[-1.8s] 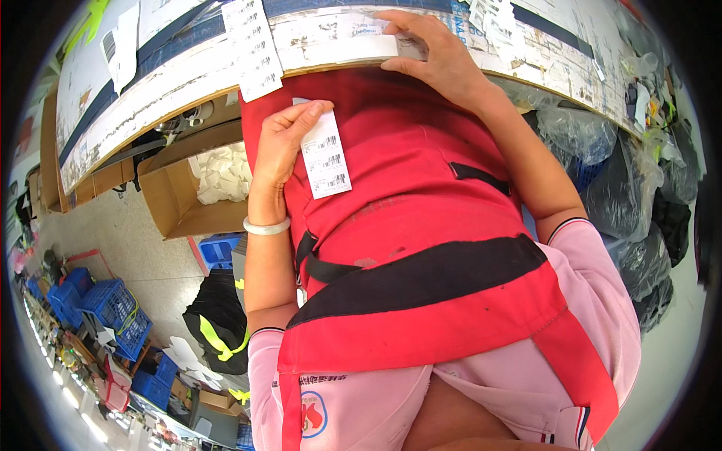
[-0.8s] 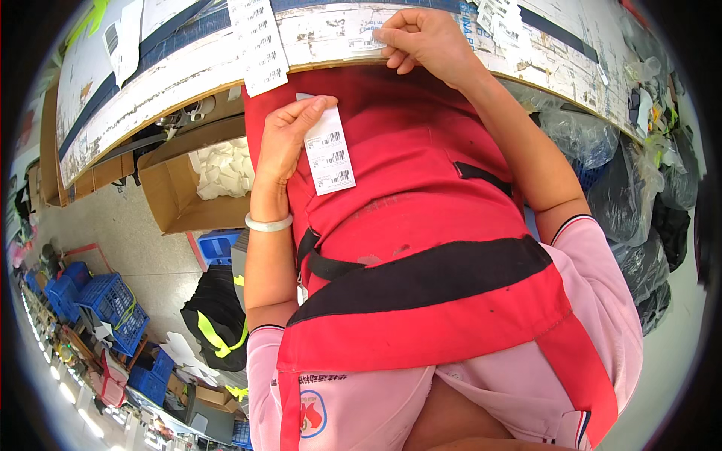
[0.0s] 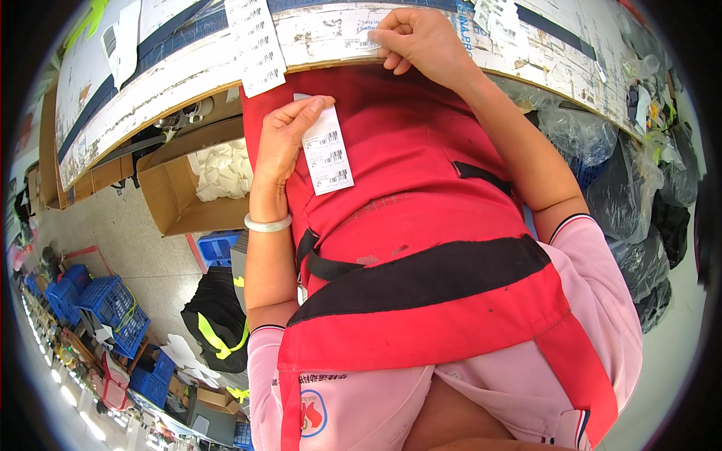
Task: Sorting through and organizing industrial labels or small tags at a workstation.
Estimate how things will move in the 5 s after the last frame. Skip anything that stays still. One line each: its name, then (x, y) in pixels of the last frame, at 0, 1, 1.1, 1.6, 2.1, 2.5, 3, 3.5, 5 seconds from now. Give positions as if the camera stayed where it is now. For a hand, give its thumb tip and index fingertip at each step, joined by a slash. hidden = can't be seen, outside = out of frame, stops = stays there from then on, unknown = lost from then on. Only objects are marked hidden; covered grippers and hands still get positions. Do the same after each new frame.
short white label backing strip: hidden (332, 143) (338, 138) (344, 133) (335, 135) (335, 136) (334, 137) (335, 132) (335, 114)
small barcode sticker: (360, 44) (500, 24) hidden hidden hidden hidden hidden hidden hidden
small barcode sticker: hidden hidden hidden (333, 120) (366, 40) (361, 44) (360, 43) (390, 43) hidden
small barcode sticker: hidden hidden hidden hidden (341, 145) (340, 144) (339, 145) (343, 142) (351, 72)
small barcode sticker: hidden (353, 178) (360, 175) (356, 158) (347, 166) (347, 165) (346, 165) (350, 162) hidden
right hand: (375, 34)/(379, 42) (487, 36)/(493, 37) (433, 70)/(430, 71) (359, 109)/(359, 108) (381, 33)/(383, 38) (375, 35)/(380, 41) (371, 35)/(378, 41) (413, 30)/(412, 40) (369, 70)/(369, 71)

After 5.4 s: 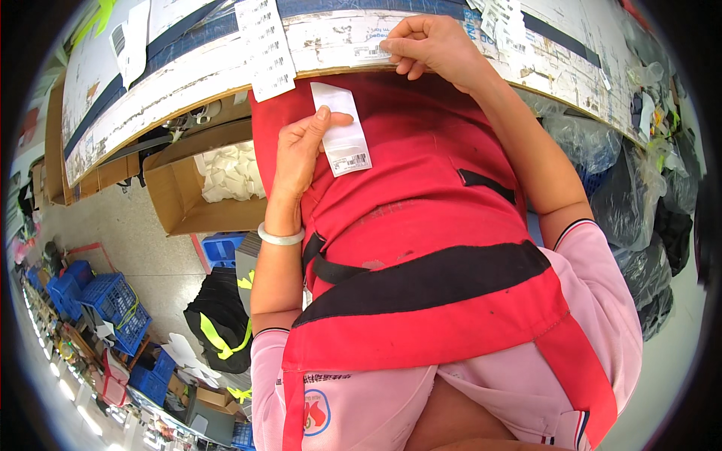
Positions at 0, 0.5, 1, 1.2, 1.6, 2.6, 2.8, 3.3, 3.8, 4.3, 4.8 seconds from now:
short white label backing strip: (342, 130) (342, 130) (341, 130) (341, 130) (336, 127) (335, 108) (339, 108) (341, 121) stops
small barcode sticker: (370, 50) (370, 50) (368, 50) (369, 50) (468, 25) hidden hidden hidden hidden hidden hidden
small barcode sticker: (350, 162) (350, 163) (349, 161) (349, 161) (345, 156) (340, 122) (345, 120) (376, 49) (371, 49) (368, 50) (404, 39)
left hand: (323, 110)/(348, 120) (326, 111)/(348, 120) (326, 111)/(347, 120) (327, 111)/(348, 119) (337, 128)/(340, 112) (346, 128)/(351, 123) (342, 122)/(353, 125) (324, 109)/(351, 122) stops
right hand: (385, 43)/(389, 48) (383, 43)/(390, 50) (380, 44)/(387, 50) (382, 43)/(389, 50) (484, 31)/(484, 33) (360, 117)/(363, 121) (365, 108)/(365, 107) (390, 37)/(394, 44) (387, 39)/(392, 47) (386, 40)/(391, 48) (424, 28)/(424, 36)

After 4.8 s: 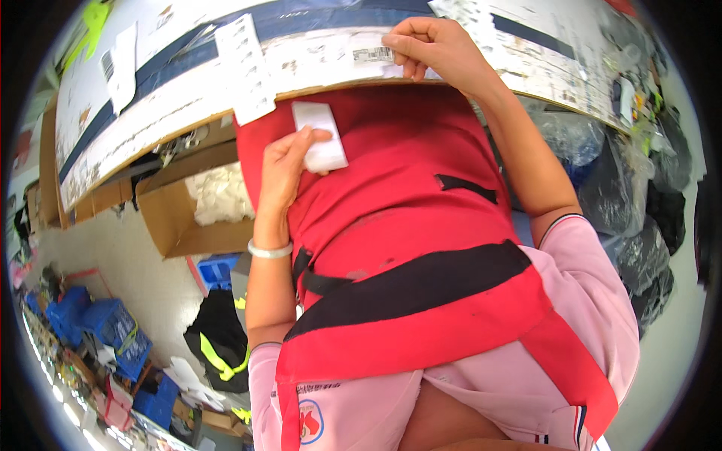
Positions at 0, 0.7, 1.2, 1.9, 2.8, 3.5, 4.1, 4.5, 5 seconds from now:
long white barcode label strip: (245, 69) (245, 69) (245, 69) (240, 71) (270, 117) (303, 165) (307, 172) (316, 174) (323, 153)
small barcode sticker: (371, 54) (478, 44) hidden hidden hidden hidden hidden hidden hidden
small barcode sticker: hidden hidden hidden hidden hidden (297, 122) (305, 131) (319, 136) (332, 92)
left hand: (306, 132)/(328, 140) (297, 137)/(315, 138) (218, 201)/(210, 198) (242, 91)/(222, 83) (264, 127)/(258, 110) (303, 132)/(306, 125) (309, 136)/(314, 130) (319, 143)/(319, 131) (317, 128)/(323, 124)
right hand: (389, 42)/(391, 49) (487, 54)/(495, 53) (340, 110)/(341, 103) (338, 151)/(337, 144) (320, 138)/(318, 133) (324, 132)/(325, 133) (335, 121)/(327, 129) (331, 140)/(327, 148) (356, 83)/(354, 88)

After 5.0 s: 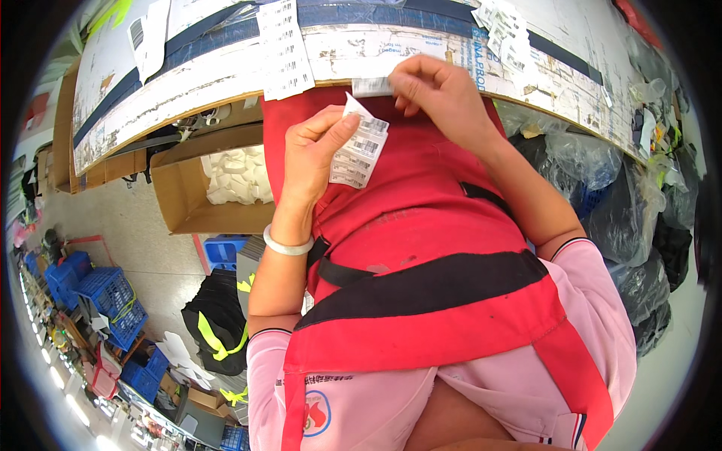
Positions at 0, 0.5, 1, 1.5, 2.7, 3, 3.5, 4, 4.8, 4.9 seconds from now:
long white barcode label strip: (359, 144) (337, 143) (338, 143) (338, 144) (339, 143) (353, 140) (357, 145) (341, 151) hidden hidden
small barcode sticker: (372, 86) (385, 68) (383, 66) (384, 66) (513, 53) (509, 54) hidden hidden hidden hidden
small barcode sticker: hidden (340, 117) (342, 116) (342, 117) (337, 118) (352, 115) (361, 116) (386, 66) stops
small barcode sticker: hidden (335, 134) (337, 135) (337, 134) hidden hidden (357, 135) (341, 135) hidden hidden
left hand: (353, 119)/(359, 116) (321, 115)/(331, 115) (321, 115)/(331, 114) (321, 115)/(332, 114) (318, 118)/(327, 115) (328, 116)/(336, 111) (338, 116)/(350, 116) (323, 106)/(338, 113) unknown
right hand: (398, 81)/(394, 85) (402, 59)/(404, 65) (398, 60)/(402, 65) (397, 59)/(402, 65) (517, 54)/(524, 66) (509, 58)/(524, 66) (375, 117)/(375, 112) (402, 58)/(403, 64) (394, 54)/(400, 62) (394, 54)/(400, 62)

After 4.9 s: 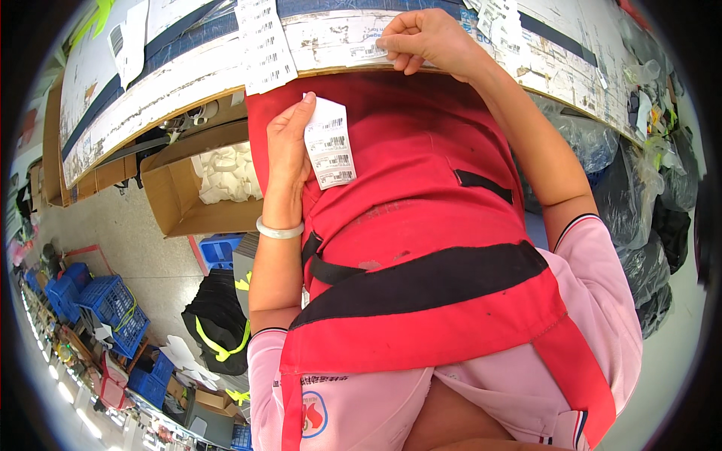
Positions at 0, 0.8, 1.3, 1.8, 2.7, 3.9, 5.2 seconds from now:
long white barcode label strip: hidden (329, 142) (323, 142) (333, 128) (345, 147) (342, 145) (335, 144)
small barcode sticker: (368, 50) (367, 50) (500, 41) hidden hidden hidden hidden
small barcode sticker: hidden (327, 124) (321, 126) (335, 123) (366, 56) (366, 49) (468, 26)
small barcode sticker: hidden (329, 142) (326, 146) (341, 142) (340, 132) (338, 133) (332, 138)
small barcode sticker: hidden (333, 161) (329, 164) (346, 157) (348, 151) (347, 152) (341, 155)
right hand: (379, 39)/(386, 47) (381, 42)/(387, 48) (505, 44)/(516, 48) (355, 135)/(353, 138) (384, 46)/(384, 53) (378, 42)/(385, 49) (491, 25)/(485, 27)

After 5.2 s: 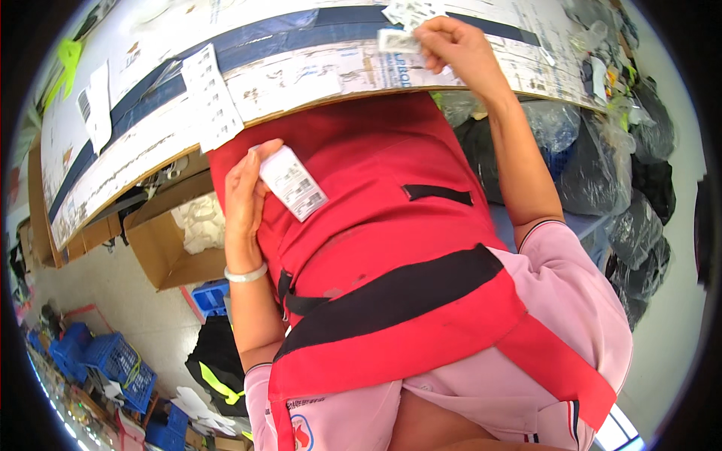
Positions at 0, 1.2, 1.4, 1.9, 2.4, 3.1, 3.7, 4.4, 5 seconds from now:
long white barcode label strip: (292, 182) (300, 169) (300, 173) (300, 174) (300, 176) (299, 175) (295, 172) (288, 154) (285, 151)
small barcode sticker: (288, 176) (286, 160) (300, 116) (307, 86) (307, 87) (305, 87) (431, 38) hidden hidden
small barcode sticker: (299, 191) (307, 173) (313, 184) (311, 185) (310, 185) (309, 184) (306, 180) (301, 155) (303, 121)
left hand: (253, 151)/(276, 141) (293, 160)/(300, 157) (265, 144)/(297, 155) unknown
right hand: (419, 35)/(415, 38) (306, 146)/(305, 144) (315, 104)/(315, 107) (317, 76)/(323, 79) (316, 77)/(325, 80) (315, 77)/(322, 82) (443, 36)/(445, 39) (315, 167)/(322, 169) (318, 109)/(318, 111)

